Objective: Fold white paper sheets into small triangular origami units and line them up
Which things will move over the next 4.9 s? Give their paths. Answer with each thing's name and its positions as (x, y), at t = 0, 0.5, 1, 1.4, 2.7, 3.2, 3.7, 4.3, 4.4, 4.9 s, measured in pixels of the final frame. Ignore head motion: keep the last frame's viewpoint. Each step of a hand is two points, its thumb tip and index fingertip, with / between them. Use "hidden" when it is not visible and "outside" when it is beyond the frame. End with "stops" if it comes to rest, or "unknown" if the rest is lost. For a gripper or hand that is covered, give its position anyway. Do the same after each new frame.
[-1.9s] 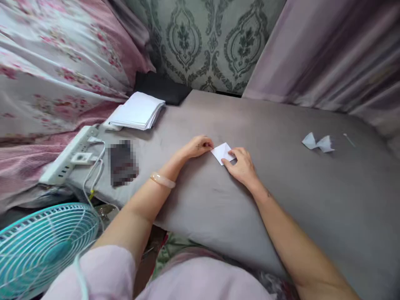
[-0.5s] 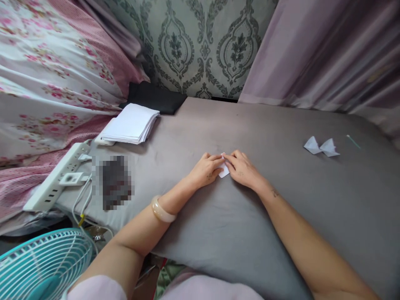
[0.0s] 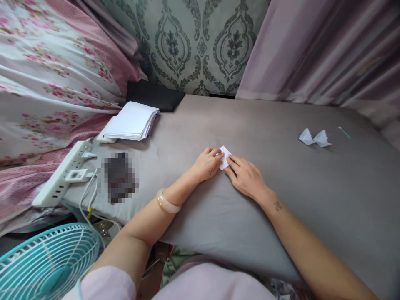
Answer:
left hand: (222, 162)/(225, 158) (220, 167)/(220, 157) (213, 159)/(216, 160) (215, 161)/(215, 163) (217, 158)/(212, 161) (216, 157)/(211, 160) (217, 157)/(211, 160) (217, 157)/(212, 159) (217, 156)/(215, 157) (216, 158)/(226, 157)
right hand: (226, 169)/(224, 160) (227, 168)/(225, 158) (231, 163)/(225, 158) (233, 166)/(228, 167) (234, 160)/(236, 165) (234, 159)/(236, 166) (238, 159)/(238, 167) (235, 162)/(237, 167) (235, 162)/(237, 167) (241, 162)/(242, 160)

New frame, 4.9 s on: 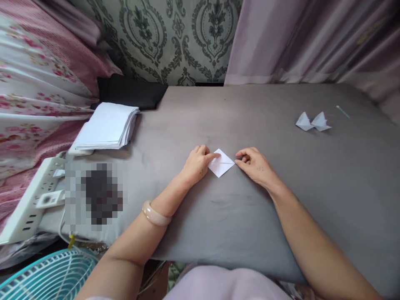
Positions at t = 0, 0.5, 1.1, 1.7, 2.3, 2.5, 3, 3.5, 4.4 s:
folded white paper: (221, 163) (216, 163) (215, 163) (216, 162) (217, 162) (219, 162) (221, 163) (220, 162) (229, 155)
left hand: (208, 158)/(220, 155) (208, 157)/(220, 155) (205, 161)/(204, 161) (204, 159)/(203, 161) (210, 163)/(218, 161) (212, 166)/(221, 159) (216, 157)/(220, 156) (214, 158)/(220, 148) (217, 154)/(213, 154)
right hand: (237, 159)/(237, 157) (221, 170)/(214, 162) (220, 168)/(216, 161) (220, 170)/(216, 160) (220, 169)/(214, 164) (224, 168)/(217, 165) (239, 154)/(235, 156) (230, 162)/(230, 162) (231, 156)/(230, 152)

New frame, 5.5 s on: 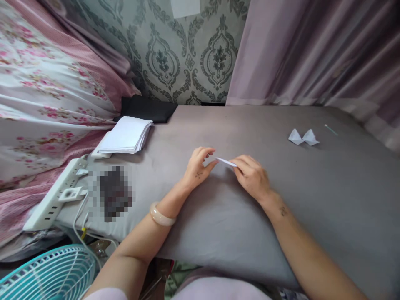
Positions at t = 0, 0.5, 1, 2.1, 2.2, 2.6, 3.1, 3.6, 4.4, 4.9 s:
left hand: (217, 161)/(216, 152) (215, 168)/(214, 171) (214, 166)/(214, 169) (213, 165)/(211, 169) (213, 165)/(211, 170) (215, 160)/(208, 170) (213, 167)/(211, 170) (212, 168)/(227, 165) (213, 169)/(227, 168) (213, 169)/(228, 169)
right hand: (234, 165)/(228, 164) (230, 172)/(225, 173) (236, 170)/(236, 175) (234, 170)/(240, 176) (234, 170)/(240, 175) (234, 170)/(239, 176) (234, 170)/(239, 175) (234, 170)/(239, 175) (238, 181)/(234, 173) (230, 169)/(222, 164)

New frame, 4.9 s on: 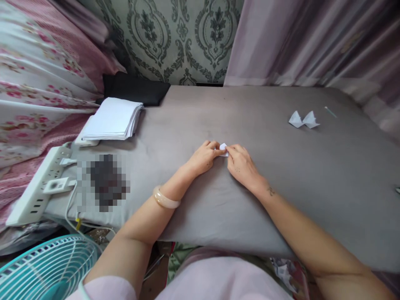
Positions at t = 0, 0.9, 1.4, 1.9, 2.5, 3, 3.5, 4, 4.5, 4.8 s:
folded white paper: (223, 150) (222, 150) (226, 146) (227, 157) (222, 142) (222, 142) (224, 142) (226, 150) (225, 149) (225, 142)
left hand: (213, 155)/(228, 153) (214, 152)/(212, 152) (219, 148)/(215, 146) (228, 159)/(226, 151) (221, 146)/(213, 145) (222, 146)/(214, 146) (223, 147)/(216, 147) (225, 147)/(227, 149) (225, 149)/(217, 149) (224, 146)/(213, 144)
right hand: (230, 153)/(222, 149) (224, 151)/(222, 143) (226, 149)/(227, 138) (225, 152)/(225, 154) (228, 143)/(229, 141) (228, 146)/(228, 145) (226, 145)/(225, 145) (230, 148)/(225, 153) (229, 145)/(231, 150) (229, 143)/(233, 142)

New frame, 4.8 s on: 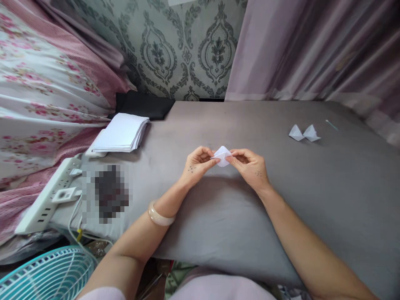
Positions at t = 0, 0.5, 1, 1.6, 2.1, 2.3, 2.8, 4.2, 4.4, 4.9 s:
folded white paper: (223, 157) (221, 161) (225, 164) (224, 162) (220, 159) (220, 163) (226, 165) stops
left hand: (221, 161)/(212, 158) (223, 163)/(221, 155) (222, 161)/(219, 162) (223, 167)/(217, 167) (223, 167)/(218, 162) (225, 170)/(219, 164) (221, 174)/(225, 165) (222, 168)/(221, 170) (222, 169)/(221, 170) (221, 163)/(220, 167)
right hand: (226, 157)/(231, 156) (223, 162)/(226, 153) (229, 155)/(227, 160) (227, 156)/(225, 161) (223, 160)/(222, 162) (224, 162)/(224, 167) (231, 163)/(229, 166) (234, 169)/(231, 170) (234, 171)/(231, 170) (235, 165)/(232, 168)

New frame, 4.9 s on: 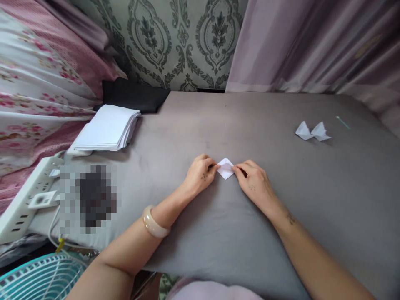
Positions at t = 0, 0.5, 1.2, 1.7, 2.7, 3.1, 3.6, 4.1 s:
left hand: (219, 165)/(218, 169) (218, 164)/(215, 168) (217, 164)/(215, 167) (220, 163)/(228, 163) (220, 164)/(227, 163) (220, 163)/(227, 163) (211, 166)/(214, 166) (216, 164)/(213, 167)
right hand: (234, 168)/(231, 170) (233, 165)/(234, 169) (233, 165)/(235, 170) (243, 164)/(239, 163) (243, 178)/(232, 173) (240, 165)/(229, 161) (232, 174)/(220, 167) (231, 174)/(220, 168)

